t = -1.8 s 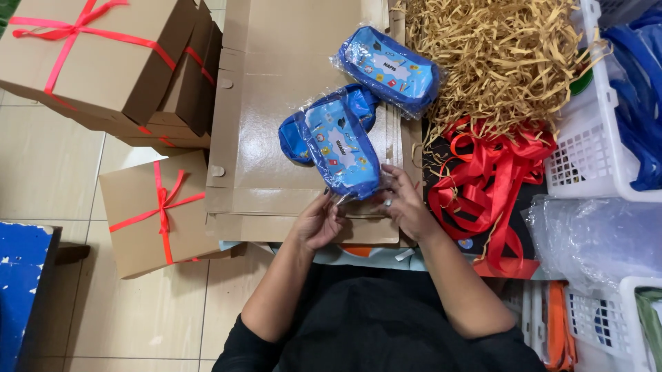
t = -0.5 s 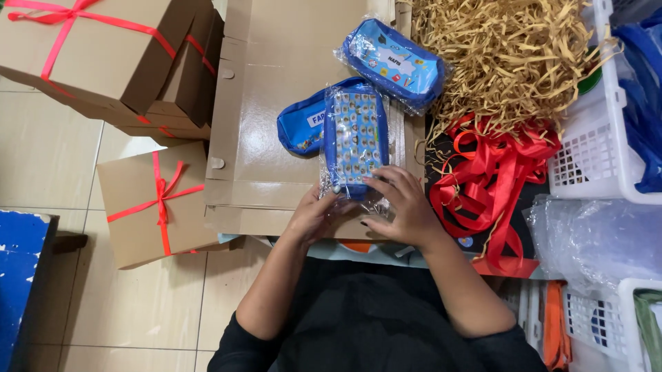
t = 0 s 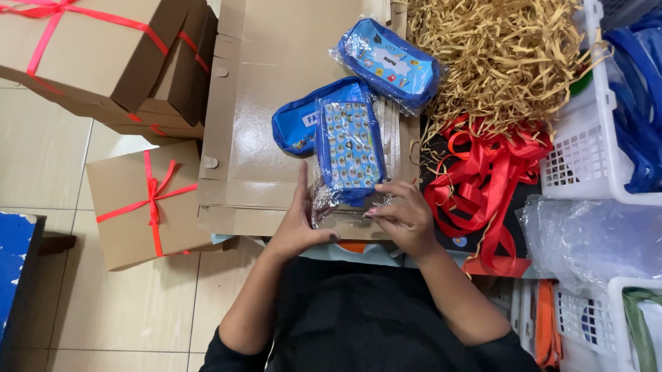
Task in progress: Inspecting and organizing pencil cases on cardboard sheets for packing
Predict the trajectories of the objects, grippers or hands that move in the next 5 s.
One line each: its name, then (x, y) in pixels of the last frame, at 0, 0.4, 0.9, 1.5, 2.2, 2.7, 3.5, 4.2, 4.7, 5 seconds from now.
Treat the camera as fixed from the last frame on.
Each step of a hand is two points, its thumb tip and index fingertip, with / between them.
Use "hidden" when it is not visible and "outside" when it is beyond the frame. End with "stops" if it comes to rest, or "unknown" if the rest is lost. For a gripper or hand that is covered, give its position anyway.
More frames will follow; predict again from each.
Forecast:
light blue cartoon pencil case labeled SHANU in clear wrap: (350, 148) (346, 150) (342, 149) (342, 146) (340, 165) (345, 170) (350, 166) (439, 56) stops
clear plastic bag: hidden hidden hidden hidden hidden hidden hidden hidden (633, 236) (658, 241)
left hand: (340, 237)/(306, 168) (337, 220)/(341, 220) (334, 190)/(332, 187) (332, 185)/(315, 165) (325, 188)/(307, 169) (347, 178)/(342, 144) (348, 182)/(343, 149) (412, 170)/(422, 152) (549, 236)/(584, 222) (572, 255)/(573, 206)
right hand: (368, 211)/(371, 212) (368, 209)/(370, 209) (375, 184)/(373, 190) (373, 174)/(393, 167) (386, 167)/(417, 136) (356, 165)/(355, 129) (356, 159)/(357, 132) outside (590, 227)/(622, 220) (576, 234)/(598, 225)

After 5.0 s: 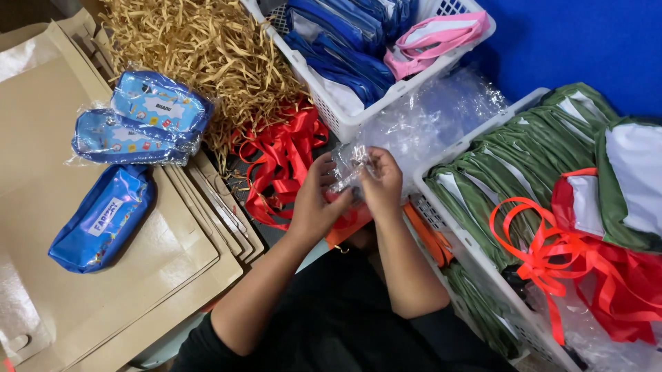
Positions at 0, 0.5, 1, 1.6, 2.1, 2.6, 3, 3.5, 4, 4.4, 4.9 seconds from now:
blue pencil case labeled FARIZKY: (103, 217) (103, 217) (103, 217) (103, 217) (103, 217) (103, 217) (103, 217) (106, 226) (142, 238) (176, 235) (178, 235)
clear plastic bag: (398, 139) (364, 169) (317, 186) (210, 227) (156, 232) (154, 231) (71, 225) (18, 293) (27, 276) (38, 247) (51, 231)
left hand: (352, 194)/(330, 156) (313, 200)/(319, 200) (253, 225)/(264, 219) (145, 278)/(162, 260) (85, 307)/(66, 282) (68, 293)/(44, 298) (87, 282)/(85, 259) (45, 331)/(12, 353) (82, 294)/(54, 318) (91, 262)/(79, 265) (104, 246)/(88, 246)
right hand: (361, 170)/(366, 153) (399, 140)/(401, 144) (425, 124)/(417, 135) (256, 157)/(254, 153) (206, 147)/(208, 151) (215, 148)/(215, 150) (108, 288)/(99, 285) (127, 228)/(99, 206) (161, 236)/(130, 189) (193, 226)/(185, 219) (185, 231)/(187, 223)

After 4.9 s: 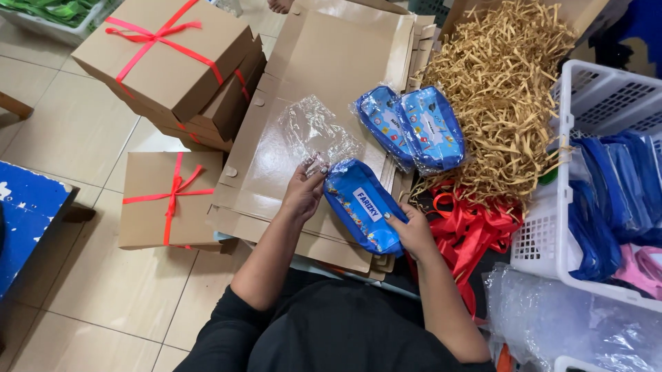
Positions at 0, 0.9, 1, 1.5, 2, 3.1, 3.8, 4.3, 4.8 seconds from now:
blue pencil case labeled FARIZKY: (366, 207) (344, 182) (346, 182) (349, 159) (339, 173) (344, 149) (339, 157) (339, 156) (341, 161)
clear plastic bag: (316, 134) (327, 132) (332, 135) (351, 163) (338, 177) (344, 154) (338, 164) stops
left hand: (327, 169)/(317, 159) (326, 175)/(325, 167) (322, 172)/(326, 165) (346, 197)/(350, 191) (343, 219)/(323, 184) (332, 192)/(320, 174) (317, 216)/(313, 187) (333, 214)/(345, 196) (340, 229)/(343, 201)
right hand: (382, 214)/(384, 208) (375, 233)/(374, 187) (370, 235)/(374, 188) (363, 201)/(375, 185) (341, 192)/(334, 185) (355, 199)/(350, 195) (366, 209)/(360, 206) (363, 218)/(361, 216) (354, 215)/(352, 208)

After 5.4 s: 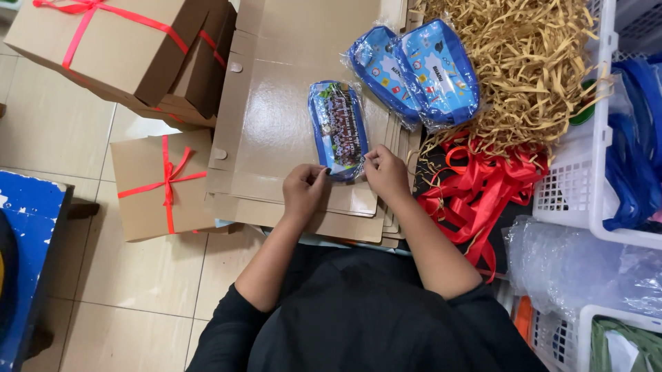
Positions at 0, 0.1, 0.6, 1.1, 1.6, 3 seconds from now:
blue pencil case labeled FARIZKY: (338, 129) (338, 128) (332, 131) (334, 164) (335, 158) (342, 179)
clear plastic bag: (338, 131) (338, 130) (332, 133) (334, 164) (335, 158) (342, 179)
left hand: (326, 169)/(322, 175) (324, 167)/(317, 171) (325, 170)/(317, 158) (333, 183)/(321, 169) (325, 162)/(324, 134) (304, 164)/(297, 168)
right hand: (366, 162)/(367, 161) (367, 161)/(368, 160) (373, 158)/(381, 151) (369, 169)/(385, 154) (340, 161)/(347, 126) (364, 161)/(362, 159)

